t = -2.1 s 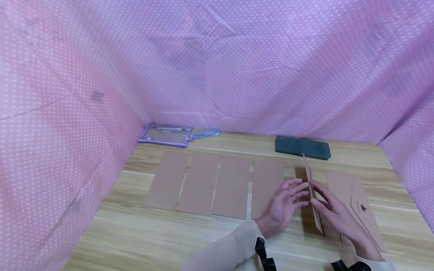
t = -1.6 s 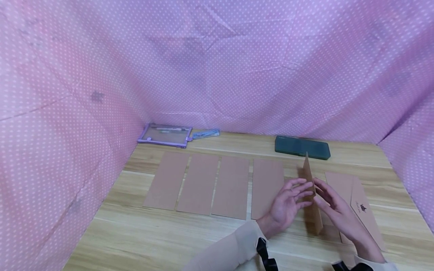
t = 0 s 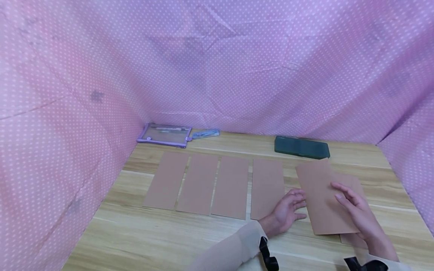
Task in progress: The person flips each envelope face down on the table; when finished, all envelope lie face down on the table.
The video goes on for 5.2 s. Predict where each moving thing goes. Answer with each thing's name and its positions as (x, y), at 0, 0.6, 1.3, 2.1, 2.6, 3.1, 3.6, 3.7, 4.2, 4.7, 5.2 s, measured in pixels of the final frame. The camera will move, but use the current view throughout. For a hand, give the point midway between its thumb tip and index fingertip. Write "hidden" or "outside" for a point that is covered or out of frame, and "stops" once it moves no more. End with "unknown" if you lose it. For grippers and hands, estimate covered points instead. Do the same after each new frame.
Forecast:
brown paper envelope: (325, 195) (326, 195) (320, 193) (313, 191) (314, 192) (312, 194) (312, 195) (312, 194) (310, 195) stops
left hand: (305, 197) (306, 202) (306, 206) (299, 199) (299, 200) (298, 201) (298, 201) (297, 200) (296, 200) (295, 204) (296, 205)
right hand: (334, 190) (336, 191) (329, 189) (332, 194) (332, 197) (332, 200) stops

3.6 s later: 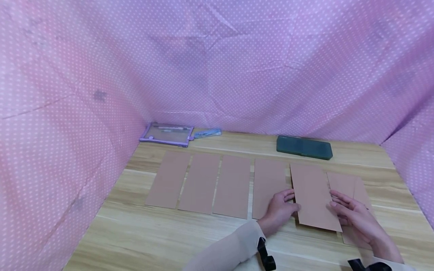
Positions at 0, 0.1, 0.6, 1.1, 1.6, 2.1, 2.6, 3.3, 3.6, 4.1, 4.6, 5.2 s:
left hand: (300, 201) (299, 200) (297, 200) (297, 204) (298, 205) (298, 205) (308, 204) (333, 212) (346, 215) (350, 215) (350, 212) (350, 210)
right hand: (334, 201) (334, 200) (332, 200) (332, 202) (332, 202) (338, 202) (359, 199) (376, 200) (376, 201) (374, 205) (369, 208) (366, 208)

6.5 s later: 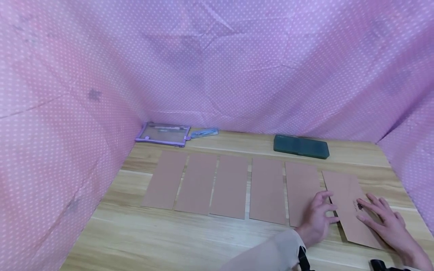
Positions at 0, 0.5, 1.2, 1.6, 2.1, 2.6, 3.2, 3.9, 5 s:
right hand: (362, 207) (362, 207) (350, 200) (345, 197) (344, 196) (345, 194) (349, 193) (356, 193) (374, 192)

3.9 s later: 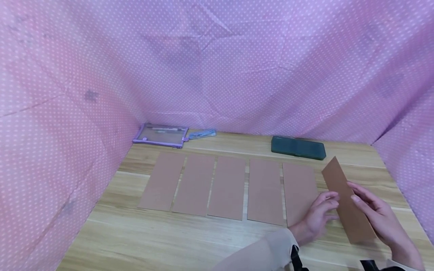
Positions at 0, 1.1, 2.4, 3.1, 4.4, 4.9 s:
left hand: (341, 202) (337, 204) (333, 203) (334, 202) (341, 214) (342, 216)
right hand: (353, 193) (370, 191) (372, 195) (363, 195) (366, 210) (361, 211)

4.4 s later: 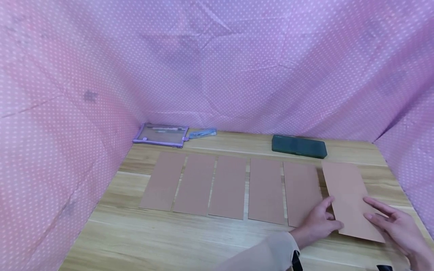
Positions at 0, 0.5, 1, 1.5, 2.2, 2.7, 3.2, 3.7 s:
brown paper envelope: (351, 199) (348, 203) (345, 202) stops
left hand: (342, 213) (344, 215) (343, 213) (343, 211) (345, 210) (343, 210) (338, 204) (303, 181)
right hand: (367, 208) (363, 210) (360, 208) (361, 208) (363, 209) (362, 207) (367, 203) (364, 192)

